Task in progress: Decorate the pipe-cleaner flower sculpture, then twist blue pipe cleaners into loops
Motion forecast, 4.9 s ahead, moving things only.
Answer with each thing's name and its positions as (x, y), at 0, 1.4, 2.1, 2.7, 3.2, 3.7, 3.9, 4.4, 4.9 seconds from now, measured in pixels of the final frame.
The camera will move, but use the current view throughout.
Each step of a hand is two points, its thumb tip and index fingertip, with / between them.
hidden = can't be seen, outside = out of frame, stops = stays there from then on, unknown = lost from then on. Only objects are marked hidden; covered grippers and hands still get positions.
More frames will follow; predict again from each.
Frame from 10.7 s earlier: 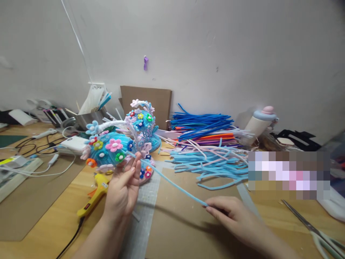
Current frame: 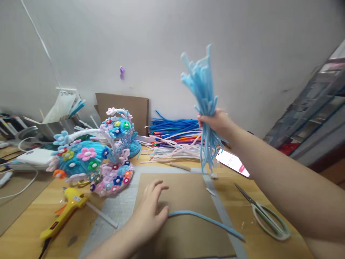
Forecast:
loose bunch of light blue pipe cleaners: (206, 108) (180, 205) stops
light blue pipe cleaner: hidden hidden (180, 140) (185, 132) (169, 152) hidden hidden hidden hidden
light blue pipe cleaner: hidden hidden hidden hidden hidden (179, 150) (177, 150) (180, 146) (194, 154)
left hand: (164, 207)/(170, 189) (165, 208)/(174, 205) (171, 210)/(179, 199) (173, 212)/(179, 199) (177, 220)/(184, 197) (178, 219)/(184, 201) (177, 216)/(184, 201) (178, 223)/(184, 201) (177, 219)/(179, 203)
right hand: (198, 119)/(200, 121) (256, 179)/(257, 178) (192, 142)/(192, 144) (207, 124)/(206, 125) (190, 162)/(189, 166) (192, 150)/(190, 151) (189, 154)/(189, 151) (198, 131)/(199, 133) (217, 160)/(216, 158)

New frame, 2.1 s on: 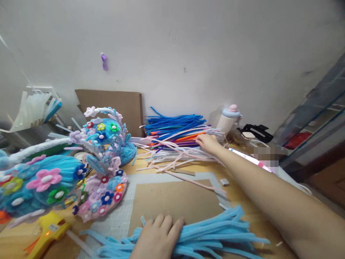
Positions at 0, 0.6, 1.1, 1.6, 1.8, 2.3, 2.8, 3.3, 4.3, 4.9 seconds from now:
light blue pipe cleaner: (181, 141) (186, 133) (168, 160) hidden hidden hidden hidden hidden hidden hidden
light blue pipe cleaner: hidden hidden hidden (180, 153) (178, 152) (182, 149) (201, 166) hidden hidden hidden
left hand: (175, 241)/(184, 221) (178, 244)/(184, 221) (183, 256)/(191, 225) (184, 253)/(191, 226) (183, 249)/(191, 225) outside/(191, 226) (183, 256)/(184, 229) (183, 257)/(183, 231) (176, 234)/(179, 235) (177, 235)/(179, 234)
right hand: (196, 142)/(195, 145) (215, 122)/(213, 123) (197, 174)/(195, 178) (196, 153)/(193, 153) (192, 156)/(192, 153) (203, 130)/(204, 132) (238, 177)/(235, 171) (219, 220)/(217, 223) (179, 162)/(178, 146) (182, 154)/(176, 149)

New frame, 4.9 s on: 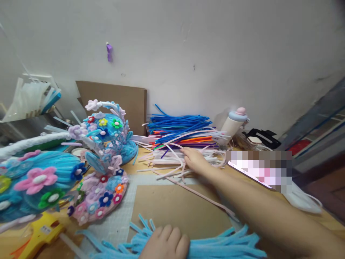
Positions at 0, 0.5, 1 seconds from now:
right hand: (187, 156)/(180, 150) (189, 145)/(179, 140) (181, 190)/(174, 174)

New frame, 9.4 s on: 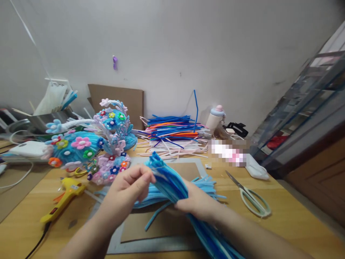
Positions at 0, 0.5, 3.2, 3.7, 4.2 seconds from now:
thick bundle of turquoise and dark blue pipe cleaners: (189, 203) (207, 192) (203, 180) (201, 191) (192, 188)
left hand: (152, 173)/(154, 184) (153, 178)/(154, 172) unknown
right hand: (178, 210)/(165, 191) (201, 172)/(200, 174) (200, 162)/(196, 160) (196, 172)/(182, 162) (189, 175)/(174, 167)

